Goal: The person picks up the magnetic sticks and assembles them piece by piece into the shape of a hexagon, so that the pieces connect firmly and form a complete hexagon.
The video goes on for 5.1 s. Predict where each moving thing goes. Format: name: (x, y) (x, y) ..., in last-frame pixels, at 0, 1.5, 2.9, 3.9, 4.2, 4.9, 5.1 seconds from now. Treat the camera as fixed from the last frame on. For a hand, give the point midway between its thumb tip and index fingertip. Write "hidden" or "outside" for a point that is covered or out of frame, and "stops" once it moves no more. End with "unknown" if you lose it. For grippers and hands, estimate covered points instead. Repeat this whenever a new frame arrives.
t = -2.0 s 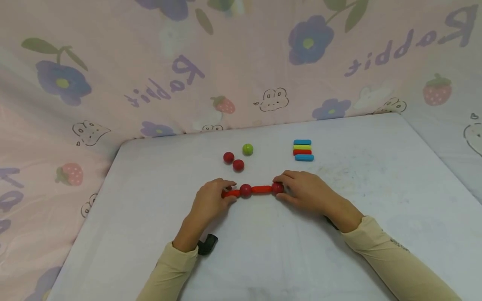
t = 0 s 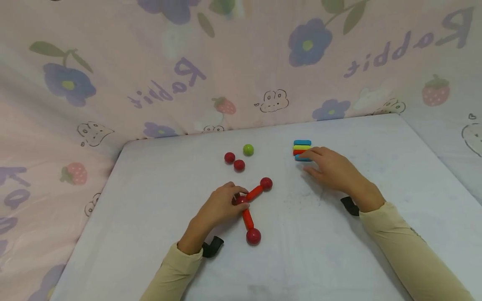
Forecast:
red magnetic ball-and-stick chain: (242, 201) (240, 223) (228, 223) (225, 226) (223, 229) stops
blue magnetic stick: (304, 158) (289, 178) (245, 184) (239, 188) stops
left hand: (250, 202) (252, 197) (239, 192) stops
right hand: (305, 167) (293, 180) (252, 186) (243, 190) (243, 192) (254, 170) (250, 161)

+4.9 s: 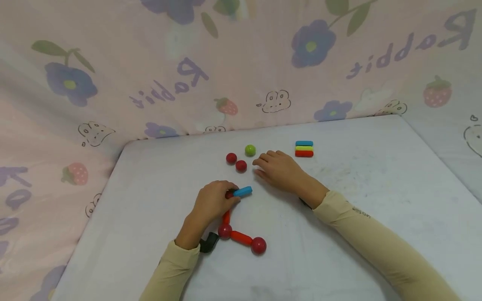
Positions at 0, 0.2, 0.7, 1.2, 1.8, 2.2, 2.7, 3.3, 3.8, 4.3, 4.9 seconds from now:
red magnetic ball: (241, 166) (241, 166) (241, 166) (243, 168) (240, 173) (245, 173) (263, 181) (270, 185) (264, 188) stops
right hand: (256, 170) (252, 162) (244, 168) (246, 170) (242, 175) (248, 175) (266, 183) (272, 187) (267, 190) stops

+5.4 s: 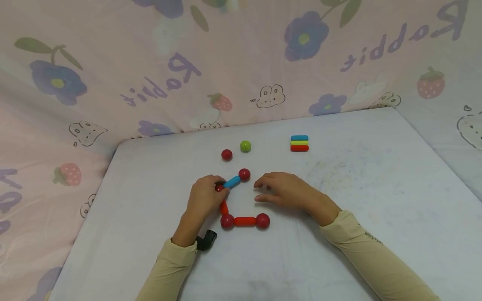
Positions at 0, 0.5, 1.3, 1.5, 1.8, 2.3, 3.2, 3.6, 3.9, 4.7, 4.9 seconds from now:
red magnetic ball-and-stick chain: (227, 222) (235, 225) (243, 230) stops
red magnetic stick: (300, 148) (300, 148) (298, 156) (298, 161) (296, 164) (298, 163) (299, 162) (299, 162) (299, 161) (293, 162) (290, 163)
left hand: (229, 188) (229, 190) (237, 194) stops
right hand: (259, 197) (259, 198) (302, 157) (302, 164) (303, 166) (305, 168) (307, 167) (307, 167) (306, 166) (301, 166) (298, 168)

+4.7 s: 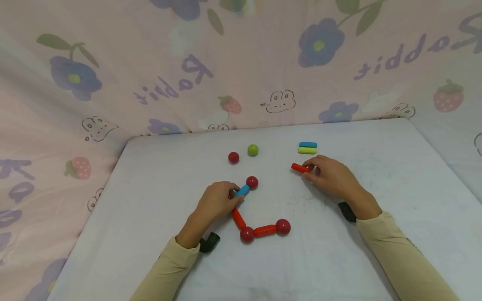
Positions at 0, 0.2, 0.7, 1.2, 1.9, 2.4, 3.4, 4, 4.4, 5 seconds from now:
red magnetic ball-and-stick chain: (247, 235) (248, 234) (248, 235) (248, 235) (252, 238) (255, 240) (251, 234) (251, 226) (251, 224) (253, 221)
blue magnetic stick: (242, 191) (243, 192) (243, 192) (244, 192) (248, 195) (249, 196) (242, 192) (234, 187) stops
red magnetic ball: (252, 182) (252, 182) (253, 182) (254, 182) (258, 185) (259, 186) (250, 182) (239, 176) (237, 175) (234, 174)
red magnetic stick: (300, 168) (297, 170) (290, 175) (283, 178) (275, 187) (275, 188) (265, 183) (254, 174) (252, 172) (248, 170)
left hand: (243, 198) (243, 198) (244, 198) (245, 198) (249, 201) (250, 202) (243, 197) (236, 192) (235, 188) (232, 183)
right hand: (308, 173) (305, 175) (297, 179) (290, 184) (282, 192) (281, 193) (282, 192) (276, 199) (276, 204) (279, 206)

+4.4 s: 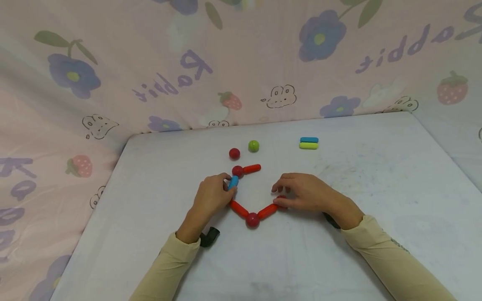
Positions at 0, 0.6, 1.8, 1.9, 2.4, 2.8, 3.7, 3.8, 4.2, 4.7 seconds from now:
red magnetic ball: (234, 154) (234, 154) (234, 154) (234, 154) (234, 154) (234, 154) (238, 153) (239, 153) (248, 153) (256, 153)
left hand: (235, 185) (232, 180) (241, 175) stops
right hand: (277, 200) (280, 202) (283, 169) (284, 170) (278, 164) (255, 156) (239, 155) (240, 155) (249, 155) (258, 155)

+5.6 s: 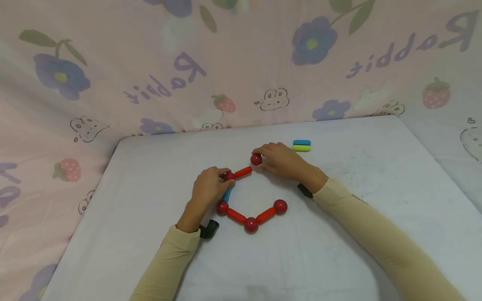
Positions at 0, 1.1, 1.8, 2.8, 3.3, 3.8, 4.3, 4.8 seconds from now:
blue magnetic stick: (227, 193) (228, 196) (230, 197) (227, 201) stops
red magnetic ball: (229, 176) (233, 178) (235, 180) (229, 185) stops
red magnetic ball: (256, 159) (261, 168) (263, 169) (254, 170) stops
green magnetic ball: hidden hidden (286, 156) (298, 151) (298, 155) stops
yellow-green magnetic stick: (301, 148) (301, 148) (301, 148) (304, 148) (305, 151) (308, 153) (310, 157) (314, 147)
left hand: (234, 178) (239, 180) (241, 182) (233, 186) stops
right hand: (258, 162) (263, 170) (264, 172) (303, 152) (309, 155) (313, 156) (315, 160) (319, 149)

